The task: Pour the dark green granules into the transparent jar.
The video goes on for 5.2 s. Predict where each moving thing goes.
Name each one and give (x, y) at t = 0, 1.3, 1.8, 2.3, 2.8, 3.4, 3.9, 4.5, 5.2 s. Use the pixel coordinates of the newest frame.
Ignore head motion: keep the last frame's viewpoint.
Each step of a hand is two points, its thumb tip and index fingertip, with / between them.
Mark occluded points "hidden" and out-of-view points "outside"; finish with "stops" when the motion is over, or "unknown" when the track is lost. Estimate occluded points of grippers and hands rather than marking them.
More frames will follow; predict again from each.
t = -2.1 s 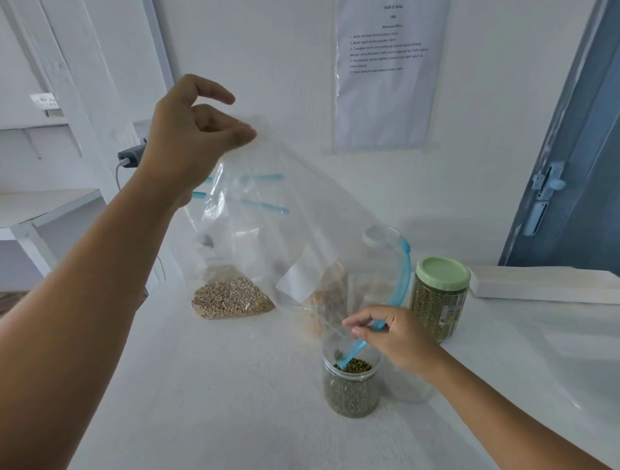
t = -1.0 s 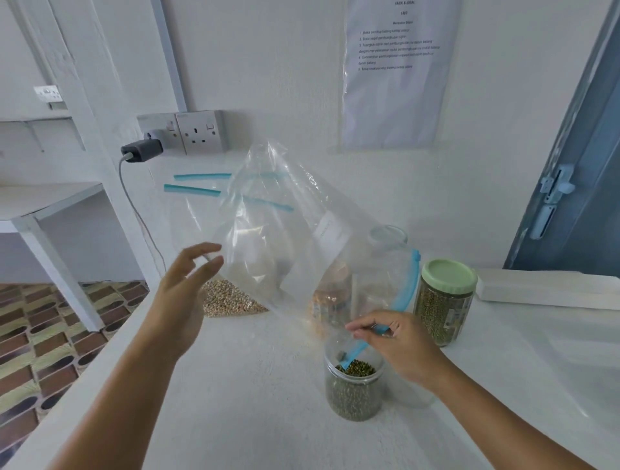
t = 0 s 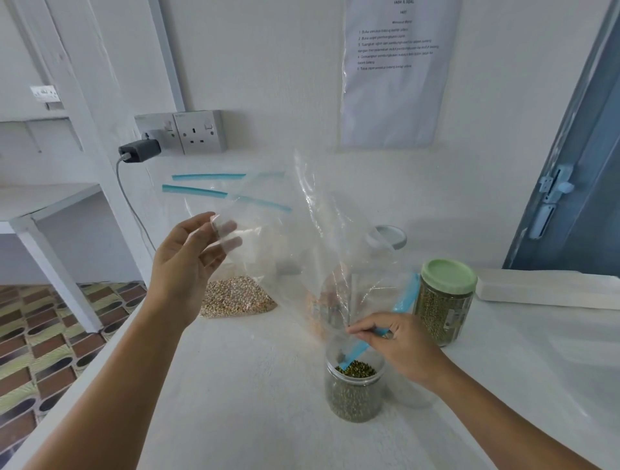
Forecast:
empty clear zip bag with blue seal: (312, 257) (316, 262) (315, 262) (316, 262) (315, 262) (320, 265) (325, 269) (327, 272) (346, 273)
left hand: (209, 227)/(215, 218) (226, 217)/(208, 219) (216, 219)/(217, 212) (215, 221)/(196, 213) (232, 241)/(203, 219) (317, 303)/(318, 301) (327, 309)/(320, 286) (333, 313)/(322, 286) (342, 337)/(328, 295)
right hand: (358, 335)/(349, 329) (358, 336)/(349, 330) (358, 335)/(348, 329) (358, 335)/(348, 329) (358, 336)/(349, 329) (357, 329)/(351, 321) (363, 326)/(353, 314) (361, 312)/(356, 301) (358, 324)/(357, 285)

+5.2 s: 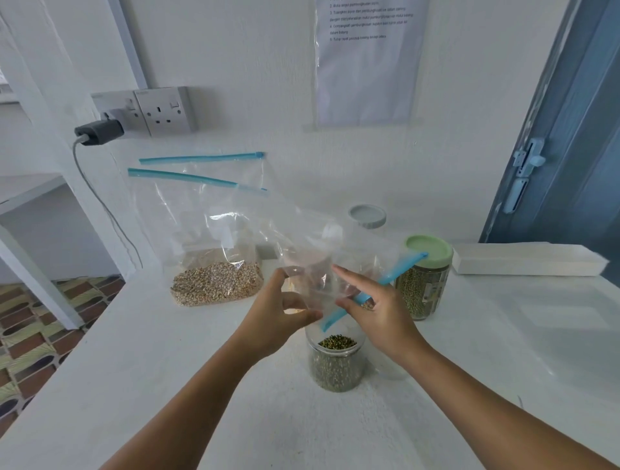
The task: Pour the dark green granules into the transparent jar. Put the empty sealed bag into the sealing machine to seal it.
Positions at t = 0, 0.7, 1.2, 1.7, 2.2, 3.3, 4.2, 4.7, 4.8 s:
empty clear zip bag with blue seal: (325, 252) (325, 252) (326, 253) (329, 253) (339, 260) (316, 288) (320, 261) (468, 271) (524, 282)
left hand: (322, 315)/(307, 275) (323, 308)/(306, 277) (320, 307)/(305, 280) (317, 307)/(298, 277) (282, 272)/(232, 237) (324, 213)/(334, 210) (257, 181)/(272, 157) (421, 194)/(423, 166) (467, 190)/(471, 167)
right hand: (338, 302)/(336, 263) (337, 300)/(335, 265) (341, 299)/(333, 266) (346, 301)/(332, 268) (358, 294)/(329, 274) (406, 236)/(384, 252) (382, 204)/(370, 187) (540, 203)/(542, 179) (603, 198)/(602, 173)

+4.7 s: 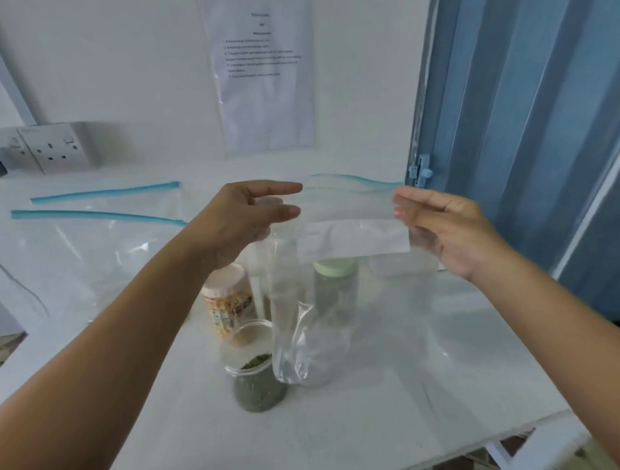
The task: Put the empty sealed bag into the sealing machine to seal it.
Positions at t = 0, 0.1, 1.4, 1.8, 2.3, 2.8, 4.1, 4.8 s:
empty clear zip bag with blue seal: (349, 276) (386, 281) (457, 334) (461, 337) (457, 345) (457, 341) (466, 330) (466, 330)
left hand: (297, 214)/(299, 189) (338, 207)/(340, 187) (416, 295)/(413, 290) (418, 286)/(413, 279) (401, 259)/(403, 251) (404, 253)/(411, 242) (492, 360)/(442, 304) (509, 374)/(453, 313)
right hand: (396, 212)/(397, 192) (439, 205)/(439, 185) (474, 286)/(469, 276) (473, 281)/(469, 272) (459, 299)/(446, 279) (452, 294)/(441, 275) (498, 334)/(476, 298) (495, 353)/(475, 308)

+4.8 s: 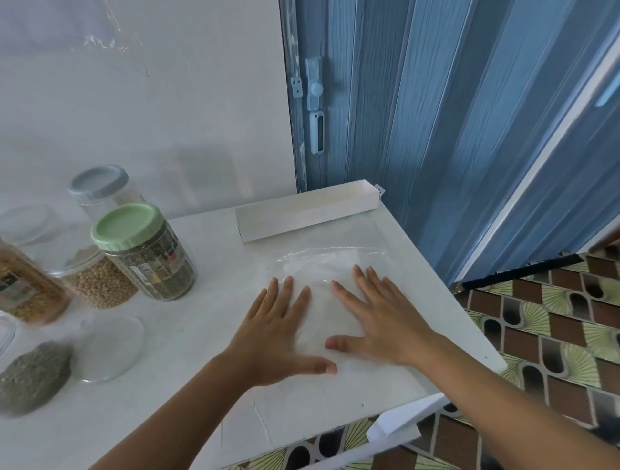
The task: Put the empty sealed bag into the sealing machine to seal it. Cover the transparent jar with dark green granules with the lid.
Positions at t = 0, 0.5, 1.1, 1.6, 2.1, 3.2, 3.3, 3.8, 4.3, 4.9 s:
empty clear zip bag with blue seal: (327, 300) (325, 303) (327, 303) (339, 286) stops
transparent jar of dark green granules: (24, 368) (24, 368) (24, 368) (24, 368) (43, 351) (59, 351) (64, 350) (68, 352) (73, 349) (77, 348)
clear round lid: (108, 349) (108, 349) (108, 349) (108, 349) (100, 350) outside outside outside stops
left hand: (333, 366)/(306, 284) (335, 367)/(306, 284) (328, 357)/(303, 283) (50, 350)/outside outside (5, 394)/outside (11, 395)/outside (6, 398)/outside (13, 394)/outside (18, 392)/(4, 306)
right hand: (328, 339)/(335, 278) (328, 341)/(334, 280) (329, 340)/(336, 279) (291, 333)/(296, 269) (60, 399)/(128, 310) outside outside outside outside outside/(45, 322)

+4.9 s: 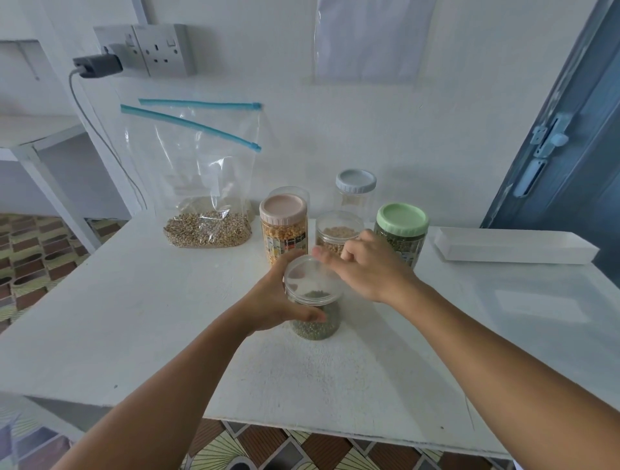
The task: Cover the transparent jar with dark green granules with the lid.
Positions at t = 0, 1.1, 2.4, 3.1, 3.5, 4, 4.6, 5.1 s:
transparent jar of dark green granules: (314, 302) (316, 302) (328, 301) (362, 295) (381, 287) (390, 279) (403, 270) (407, 254)
clear round lid: (313, 279) (314, 276) (329, 275) (367, 271) (386, 264) (395, 258) (410, 248) (413, 233)
green-lidded jar of green beans: (399, 240) (399, 240) (399, 240) (399, 241) (405, 217) (409, 207) stops
left hand: (321, 319)/(306, 254) (324, 319)/(302, 249) (341, 318)/(323, 259) (382, 312)/(359, 252) (402, 302)/(374, 245) (414, 293)/(384, 241) (428, 284)/(393, 239) (426, 268)/(398, 226)
right hand: (316, 248)/(349, 274) (301, 299)/(325, 254) (314, 286)/(343, 247) (393, 243)/(401, 214) (402, 217)/(409, 193) (403, 212)/(423, 176) (422, 269)/(420, 227) (422, 251)/(426, 214)

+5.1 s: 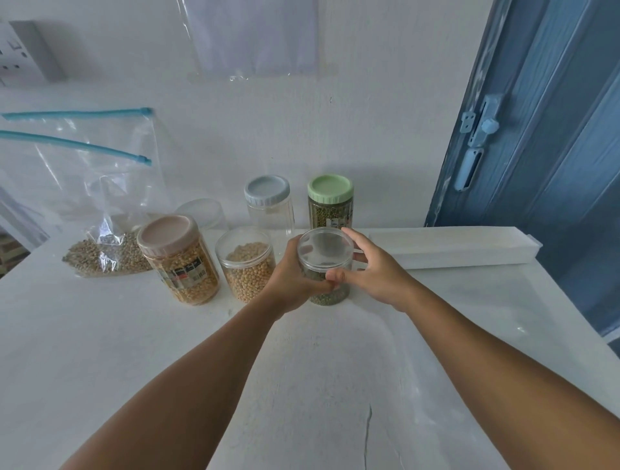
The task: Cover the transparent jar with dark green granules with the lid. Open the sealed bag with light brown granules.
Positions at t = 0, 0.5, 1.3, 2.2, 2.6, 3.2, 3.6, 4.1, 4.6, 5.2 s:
pink-lidded jar of yellow kernels: (179, 260) (179, 260) (181, 260) (185, 263) (193, 260) (195, 261) (179, 263) (185, 253) stops
short clear jar of beige beans: (247, 264) (247, 264) (231, 271) (222, 271) stops
empty clear jar with clear lid: (202, 219) (202, 219) (202, 219) (202, 219) (200, 225) (162, 260) (134, 280) (127, 289) (119, 299) (124, 304)
left hand: (339, 288)/(313, 239) (297, 304)/(278, 260) (175, 255)/(174, 228) (157, 244)/(165, 208) (194, 239)/(200, 205) (150, 270)/(158, 235) (124, 297)/(120, 244) (114, 316)/(115, 246) (103, 327)/(121, 253) (118, 336)/(129, 267)
right hand: (324, 272)/(341, 224) (321, 265)/(349, 219) (216, 265)/(221, 234) (142, 250)/(160, 215) (156, 259)/(168, 226) (158, 260)/(169, 228) (126, 267)/(137, 229) (71, 289)/(122, 248) (70, 306)/(103, 255) (75, 318)/(123, 262)

